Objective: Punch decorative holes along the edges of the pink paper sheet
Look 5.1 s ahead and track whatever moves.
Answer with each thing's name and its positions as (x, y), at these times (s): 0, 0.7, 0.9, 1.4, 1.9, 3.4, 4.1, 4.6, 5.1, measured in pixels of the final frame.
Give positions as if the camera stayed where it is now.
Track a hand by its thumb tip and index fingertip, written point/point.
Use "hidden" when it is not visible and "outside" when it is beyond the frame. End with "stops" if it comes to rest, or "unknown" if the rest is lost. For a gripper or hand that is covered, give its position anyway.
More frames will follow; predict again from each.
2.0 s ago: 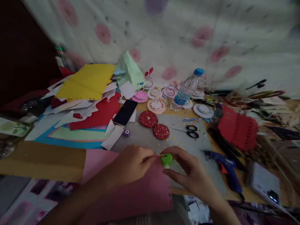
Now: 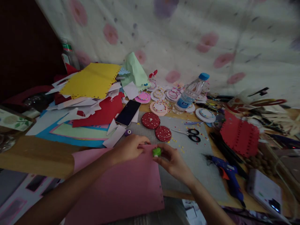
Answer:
left hand: (142, 150)/(152, 145) (158, 163)/(157, 154) (156, 161)/(155, 154) (144, 152)/(154, 144) (148, 153)/(155, 153) (145, 150)/(154, 145) (147, 149)/(153, 151) (148, 149)/(155, 151) (151, 150)/(155, 150)
right hand: (153, 158)/(154, 150) (155, 157)/(153, 151) (153, 157)/(151, 150) (153, 159)/(153, 150) (155, 162)/(153, 157) (154, 159)/(152, 152) stops

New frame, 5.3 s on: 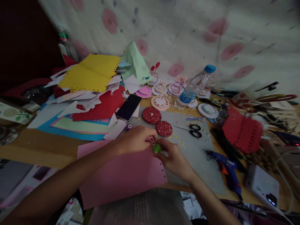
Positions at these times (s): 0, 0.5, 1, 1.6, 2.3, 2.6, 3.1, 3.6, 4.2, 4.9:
pink paper sheet: (121, 169) (120, 168) (123, 168) (123, 165) (124, 167) (124, 167) (122, 165) (121, 168) (125, 167) (120, 176)
green craft hole punch: (156, 148) (158, 149) (157, 146) (158, 147) (158, 148) (158, 147) (157, 149) (159, 148) (161, 147) (168, 139)
left hand: (152, 144)/(156, 144) (156, 156)/(157, 144) (157, 153)/(156, 144) (145, 136)/(153, 138) (156, 154)/(159, 143) (158, 151)/(160, 143) (148, 138)/(149, 141) (157, 155)/(159, 144) (148, 143)/(148, 146) (147, 152)/(144, 159)
right hand: (155, 154)/(151, 146) (158, 153)/(153, 148) (159, 151)/(154, 147) (155, 153)/(154, 146) (159, 152)/(156, 149) (158, 151)/(155, 147) (154, 155)/(152, 147) (158, 152)/(156, 148) (159, 152)/(158, 146) (171, 133)/(160, 140)

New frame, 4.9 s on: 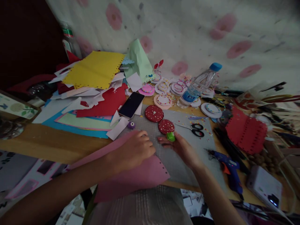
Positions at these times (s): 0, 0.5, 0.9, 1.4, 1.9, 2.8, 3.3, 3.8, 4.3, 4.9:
pink paper sheet: (123, 171) (123, 172) (122, 173) (108, 169) (137, 157) (145, 171) (153, 170) (172, 179) (167, 183) (166, 184)
green craft hole punch: (171, 137) (170, 147) (175, 153) (179, 146) (181, 144) (186, 139) (194, 140) (182, 145) (164, 152) (170, 154)
left hand: (149, 149)/(147, 156) (148, 149)/(146, 156) (147, 148)/(147, 155) (118, 124)/(122, 127) (87, 114)/(90, 113) (121, 148)/(121, 151) (123, 155)/(122, 152) (158, 159)/(167, 156) (151, 152)/(155, 156) (157, 158)/(162, 158)
right hand: (174, 131)/(163, 138) (168, 151)/(163, 141) (173, 157)/(169, 145) (174, 150)/(179, 142) (172, 155)/(171, 145) (185, 142)/(186, 137) (196, 143)/(190, 139) unknown

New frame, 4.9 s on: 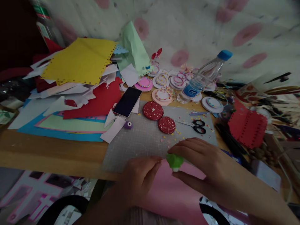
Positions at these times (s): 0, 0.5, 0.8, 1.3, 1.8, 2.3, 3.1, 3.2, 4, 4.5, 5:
pink paper sheet: (171, 195) (168, 193) (168, 194) (167, 195) (165, 193) (167, 191) (166, 187) (167, 187) (163, 189) (162, 187) (161, 184)
green craft hole punch: (175, 161) (172, 161) (172, 160) (170, 160) (159, 154) (156, 153) stops
left hand: (159, 164)/(164, 163) (158, 164)/(163, 163) (157, 164)/(163, 164) (158, 165)/(162, 166) (153, 159)/(154, 155) (164, 170)/(157, 143) (152, 158)/(151, 143) (150, 158)/(151, 144) (161, 161)/(163, 145) (144, 157)/(147, 153) (144, 156)/(146, 151)
right hand: (175, 169)/(167, 158) (174, 169)/(166, 161) (174, 167)/(167, 160) (171, 168)/(166, 162) (162, 161)/(157, 157) (161, 157)/(154, 156) (159, 156)/(157, 154) (160, 157)/(158, 155) (159, 157)/(153, 154) (160, 159)/(158, 157) (162, 157)/(158, 156)

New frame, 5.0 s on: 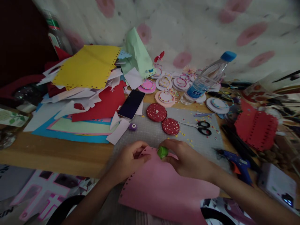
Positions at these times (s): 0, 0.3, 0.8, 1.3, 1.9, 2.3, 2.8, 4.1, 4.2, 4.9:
pink paper sheet: (166, 185) (166, 183) (165, 186) (165, 184) (164, 181) (163, 180) (166, 179) (163, 185) stops
green craft hole punch: (162, 153) (162, 152) (160, 151) (159, 150) (162, 150) (158, 151) (160, 147) (158, 150) stops
left hand: (149, 157)/(151, 152) (156, 160)/(156, 149) (166, 161)/(167, 148) (157, 159)/(160, 141) (145, 151)/(152, 147) (160, 164)/(158, 144) (167, 157)/(163, 145) (155, 160)/(156, 143) (162, 166)/(158, 148) (156, 157)/(155, 148)
right hand: (167, 158)/(163, 157) (166, 158)/(160, 156) (166, 157)/(160, 155) (163, 155)/(158, 152) (165, 154)/(162, 154) (163, 156)/(158, 155) (161, 154)/(159, 151) (161, 156)/(158, 153) (163, 157)/(158, 154) (160, 154)/(157, 152)

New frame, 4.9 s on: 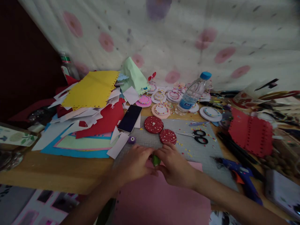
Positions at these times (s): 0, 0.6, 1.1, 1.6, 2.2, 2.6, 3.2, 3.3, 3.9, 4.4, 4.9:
pink paper sheet: (162, 199) (159, 198) (159, 197) (167, 192) (162, 197) (158, 199) (156, 201) (156, 202) (152, 201) (150, 203) (150, 204)
green craft hole punch: (156, 161) (158, 161) (157, 162) (157, 157) (162, 160) (160, 162) (157, 161) (156, 163) (158, 163) (156, 166) (152, 167)
left hand: (156, 169)/(154, 160) (145, 162)/(144, 167) (155, 174)/(152, 161) (159, 167)/(157, 159) (146, 163)/(153, 159) (145, 163)/(151, 162) (162, 171)/(158, 161) (161, 175)/(158, 160) (147, 165)/(150, 164) (152, 173)/(153, 169) (156, 178)/(151, 170)
right hand: (159, 166)/(156, 164) (159, 169)/(157, 163) (160, 169)/(158, 166) (162, 164)/(158, 162) (164, 167)/(163, 164) (164, 169)/(161, 165) (165, 168)/(158, 166) (162, 169)/(158, 167) (159, 172)/(156, 163) (159, 178)/(152, 157) (160, 165)/(158, 169)

